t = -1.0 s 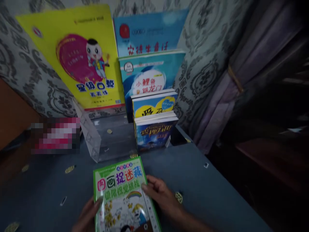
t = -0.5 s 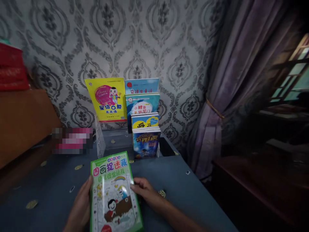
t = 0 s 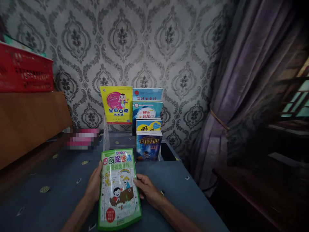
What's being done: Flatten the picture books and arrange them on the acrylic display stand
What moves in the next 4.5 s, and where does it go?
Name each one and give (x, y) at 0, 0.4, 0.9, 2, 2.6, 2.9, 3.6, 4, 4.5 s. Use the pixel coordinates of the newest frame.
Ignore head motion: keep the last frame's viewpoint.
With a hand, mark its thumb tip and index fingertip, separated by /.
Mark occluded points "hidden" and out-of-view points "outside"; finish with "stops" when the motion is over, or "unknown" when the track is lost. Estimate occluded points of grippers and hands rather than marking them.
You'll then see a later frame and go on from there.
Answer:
green picture book: (119, 187) (122, 173) (123, 174) (121, 178) (120, 175) (119, 168) (121, 172) (120, 171) (118, 170)
left hand: (106, 162)/(111, 161) (113, 161)/(114, 161) (116, 181)/(121, 170) (114, 176)/(120, 166) (114, 174)/(116, 169) (113, 170)/(114, 164) (114, 170)/(114, 167) stops
right hand: (134, 179)/(128, 183) (136, 173)/(131, 175) (133, 180)/(130, 175) (131, 179)/(126, 176) (132, 177)/(128, 177) (135, 170)/(133, 176) (135, 178)/(131, 181) (135, 178)/(133, 183) (135, 178)/(138, 185)

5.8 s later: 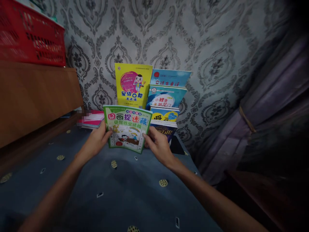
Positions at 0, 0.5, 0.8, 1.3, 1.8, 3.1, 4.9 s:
green picture book: (127, 130) (128, 84) (128, 89) (129, 96) (129, 102) stops
right hand: (143, 134)/(146, 139) (146, 89)/(146, 89) unknown

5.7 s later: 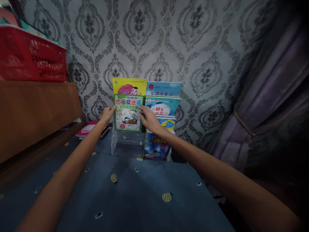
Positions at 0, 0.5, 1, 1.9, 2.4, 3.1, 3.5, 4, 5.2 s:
right hand: (141, 115)/(136, 107) (141, 116)/(135, 109) (139, 119)/(134, 112) (138, 154)/(125, 153) unknown

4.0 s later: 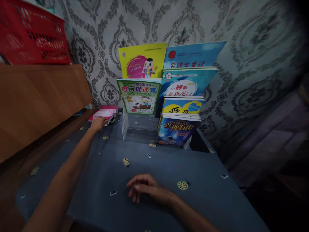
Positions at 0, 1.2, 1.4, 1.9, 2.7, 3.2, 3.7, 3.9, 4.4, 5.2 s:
pink picture book: (103, 115) (100, 121) (99, 127) (107, 157) (134, 177) (141, 183) (142, 183) (141, 182) (139, 182) (144, 183)
left hand: (107, 120)/(106, 122) (101, 127)/(104, 124) (104, 134)/(105, 133) (128, 159)/(124, 160) (120, 157)/(119, 152) (130, 165)/(133, 159) (131, 166)/(133, 159) (129, 165)/(132, 158) (119, 164)/(123, 155) outside/(167, 228)
right hand: (133, 187)/(126, 187) (133, 187)/(127, 187) (132, 187)/(127, 188) (133, 185)/(127, 186) (135, 184)/(129, 183) (133, 188)/(133, 168) (149, 191)/(152, 170) (153, 193)/(154, 172) (153, 191)/(153, 172) (168, 175)/(160, 164)

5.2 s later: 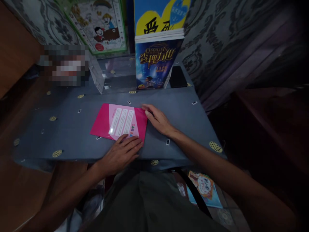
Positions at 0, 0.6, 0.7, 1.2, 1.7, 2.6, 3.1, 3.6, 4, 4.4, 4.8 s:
pink picture book: (121, 122) (121, 124) (121, 122) (122, 110) (122, 121) (125, 126) (125, 126) (125, 125) stops
left hand: (138, 154)/(145, 145) (121, 142)/(126, 130) (120, 139)/(125, 132) (101, 106)/(96, 120) (103, 107)/(103, 115) (108, 112)/(111, 110) (108, 111)/(111, 107) (128, 109)/(134, 106) (129, 106)/(135, 104) (130, 105)/(135, 104) (126, 105)/(132, 104)
right hand: (145, 111)/(140, 106) (143, 114)/(138, 110) (143, 114)/(138, 110) (144, 111)/(144, 98) (131, 106)/(134, 104) (101, 117)/(101, 104) (129, 111)/(125, 102) (138, 100)/(132, 98) (140, 109)/(134, 109) (146, 137)/(138, 138) (145, 141)/(139, 140)

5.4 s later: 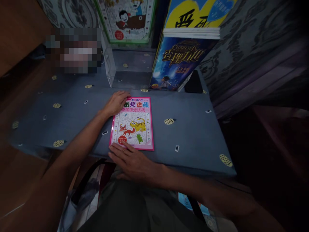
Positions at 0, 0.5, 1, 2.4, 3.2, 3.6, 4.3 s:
pink picture book: (132, 122) (130, 122) (123, 120) (125, 118) stops
left hand: (127, 98)/(132, 98) (127, 96)/(130, 96) (139, 100)/(138, 99) (148, 102)/(143, 102) (148, 109)/(145, 103) (131, 146)/(140, 124) (133, 144)/(135, 131)
right hand: (114, 179)/(108, 156) (135, 163)/(130, 145) unknown

